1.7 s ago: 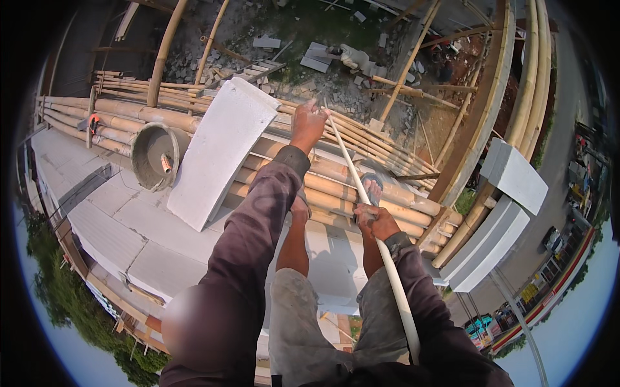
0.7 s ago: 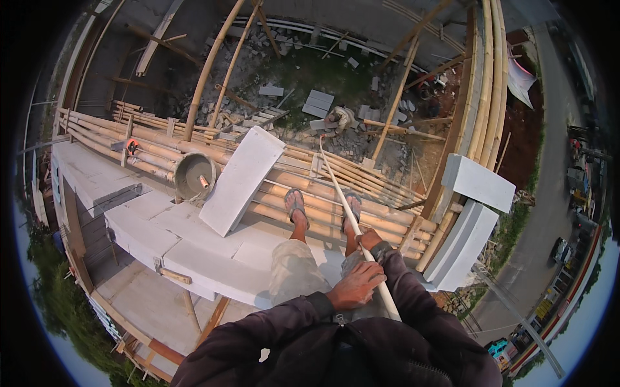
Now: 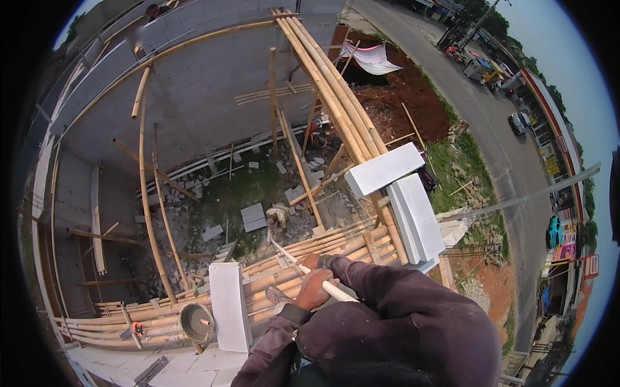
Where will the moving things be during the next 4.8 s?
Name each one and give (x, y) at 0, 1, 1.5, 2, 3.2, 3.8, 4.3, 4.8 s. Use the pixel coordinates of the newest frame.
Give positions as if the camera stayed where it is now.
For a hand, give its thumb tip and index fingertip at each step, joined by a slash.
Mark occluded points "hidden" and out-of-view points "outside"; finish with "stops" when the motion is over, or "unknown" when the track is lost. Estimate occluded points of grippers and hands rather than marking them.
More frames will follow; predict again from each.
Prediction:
long white PVC pipe: (312, 274) (269, 272) (247, 278) (208, 278) (201, 245) (203, 246) (182, 171) (223, 280)
white lightweight concrete block: hidden hidden hidden hidden (302, 254) (227, 296) (236, 287) (231, 302)
left hand: (339, 281)/(328, 283) (285, 270)/(272, 283) (234, 304)/(222, 280) (260, 271)/(258, 271) (169, 229)/(163, 258) (220, 256)/(202, 240) (200, 169)/(197, 174) (155, 169)/(158, 162)
right hand: (301, 266)/(297, 266) (266, 277)/(260, 272) (236, 278)/(237, 276) (224, 290)/(226, 292) (246, 267)/(248, 242) (158, 232)/(172, 227) (263, 199)/(228, 148) (205, 227)/(214, 227)

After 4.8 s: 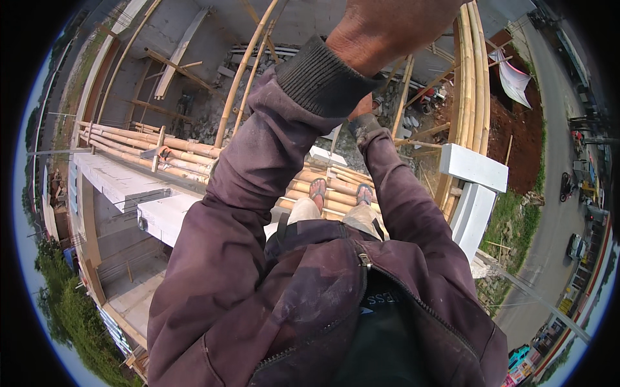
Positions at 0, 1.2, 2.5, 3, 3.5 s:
long white PVC pipe: (338, 131) (449, 73) (518, 102) hidden hidden
white lightweight concrete block: (327, 156) (350, 174) (340, 159) (357, 145) (363, 140)
left hand: outside (409, 70)/(420, 102) (293, 189)/(291, 190) (324, 188)/(318, 186) (352, 177)/(334, 152)

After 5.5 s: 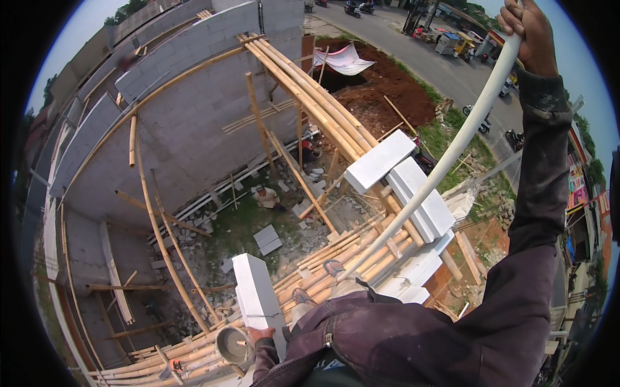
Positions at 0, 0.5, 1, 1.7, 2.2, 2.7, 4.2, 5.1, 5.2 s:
long white PVC pipe: (477, 116) (463, 81) (472, 87) (317, 5) (307, 210) (351, 216) (299, 242) stops
white lightweight concrete block: (259, 302) (260, 312) (266, 305) (273, 306) (278, 311) (284, 325) (301, 285) (288, 285) (285, 287)
wire loop sling: (262, 315) (265, 326) (270, 323) hidden hidden hidden (307, 304) (301, 300) (299, 302)
left hand: (273, 330)/(250, 327) (275, 340)/(246, 338) (279, 337)/(253, 334) (290, 333)/(268, 333) (295, 338)/(274, 339) (293, 351)/(270, 348) (309, 313)/(292, 312) (296, 317)/(278, 315) (294, 319)/(276, 318)
right hand: (530, 4)/outside (482, 2)/(487, 7) outside (374, 40)/(377, 42) (379, 165)/(382, 159) (378, 198)/(376, 198) (342, 250)/(341, 250) (311, 296)/(309, 292) (312, 295)/(310, 291)

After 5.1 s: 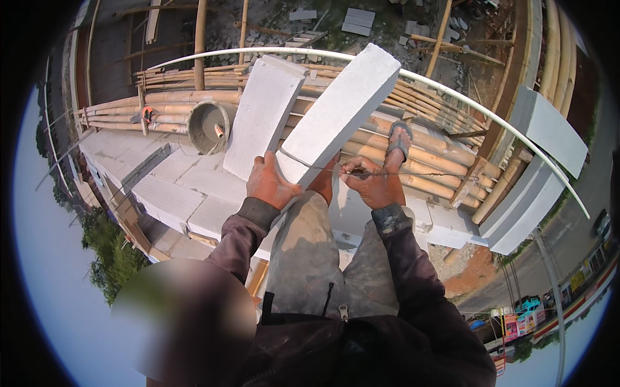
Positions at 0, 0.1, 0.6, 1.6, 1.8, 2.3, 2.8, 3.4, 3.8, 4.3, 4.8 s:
white lightweight concrete block: (329, 126) (323, 127) (322, 130) (320, 135) (328, 130) (326, 131) (322, 130) (312, 141) (315, 143) (311, 152) (310, 155)
wire loop sling: (325, 169) (320, 170) (318, 172) (324, 175) (308, 176) (314, 161) (349, 128) (343, 136) (345, 137) (366, 110) (386, 70)
left hand: (294, 187)/(272, 162) (289, 187)/(267, 163) (292, 188)/(271, 163) (287, 200)/(265, 176) (296, 195)/(272, 174) (299, 189)/(280, 169) (298, 190)/(277, 168) (283, 208)/(258, 187) (283, 210)/(260, 189) (280, 213)/(260, 190) (275, 213)/(255, 194)
right hand: (344, 179)/(347, 170) (346, 180)/(349, 170) (339, 188)/(341, 181) (341, 177)/(345, 168) (324, 179)/(334, 162) (324, 165)/(326, 162) (350, 170)/(356, 163) (373, 117)/(372, 113) (367, 165)/(372, 153) (371, 119)/(374, 120) (401, 90)/(403, 91)

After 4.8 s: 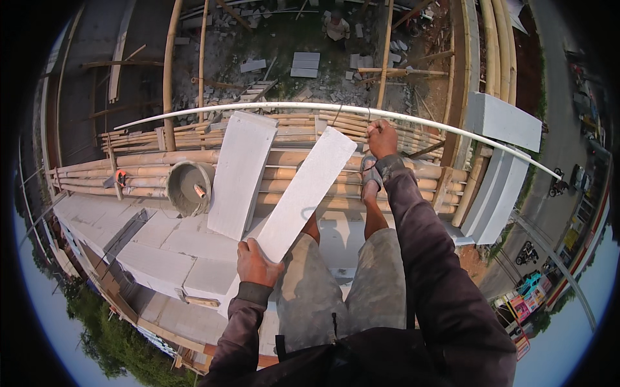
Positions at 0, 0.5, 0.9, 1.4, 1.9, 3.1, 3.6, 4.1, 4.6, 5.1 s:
white lightweight concrete block: (300, 201) (287, 218) (290, 243) (300, 217) (300, 210) (276, 242) (316, 233) (339, 239) (362, 243) (394, 241)
mortar bucket: (190, 188) (190, 188) (190, 188) (190, 188) (190, 188) (190, 188) (195, 166) (184, 176) (185, 191) (213, 194)
mortar trowel: (200, 191) (200, 191) (200, 191) (200, 191) (200, 191) (200, 191) (200, 191) (191, 196) (198, 217) (232, 210)
left hand: (278, 262)/(256, 247) (276, 265)/(255, 251) (302, 256)/(283, 236) (309, 222)/(296, 206) (311, 210)/(288, 200) (297, 240)/(283, 243) (343, 249)/(335, 253) (368, 254)/(359, 257) (388, 245)/(378, 253) (419, 240)/(411, 247)
right hand: (369, 127)/(371, 128) (327, 151)/(324, 113) (342, 238)/(294, 207) (343, 204)/(311, 186) (318, 186)/(282, 188) (258, 232)/(257, 241) (166, 194)/(167, 199) (164, 184)/(160, 180) (151, 199)/(145, 197) (189, 199)/(181, 195)

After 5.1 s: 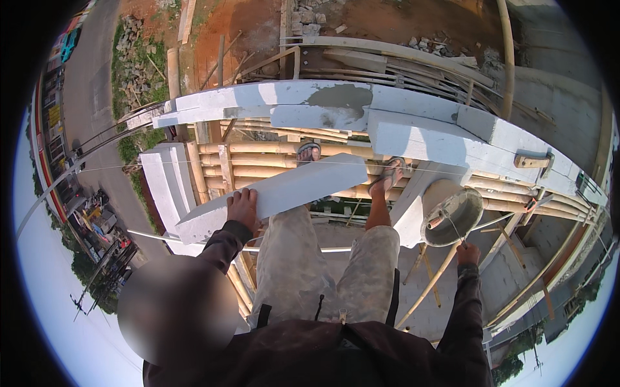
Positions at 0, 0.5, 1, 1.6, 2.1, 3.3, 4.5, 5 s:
white lightweight concrete block: (276, 195) (270, 185) (298, 174) (303, 162) (300, 163) (302, 165) (291, 163) (291, 166)
mortar trowel: (436, 222) (437, 221) (436, 215) (455, 224) (456, 220) (453, 240) (428, 99) (365, 100)
left hand: (254, 217)/(253, 196) (243, 205)/(242, 184) (259, 189)/(264, 169) (270, 176)/(276, 159) (271, 175)/(276, 159) (279, 175)/(280, 158) (290, 168)/(291, 161) (291, 169)/(292, 160)
right hand: (460, 246)/(464, 249) (469, 237)/(475, 239) (432, 215)/(431, 222) (448, 242)/(455, 241) (450, 230)/(453, 227) (428, 251)/(429, 250) (378, 84)/(390, 91) (350, 101)/(349, 105)

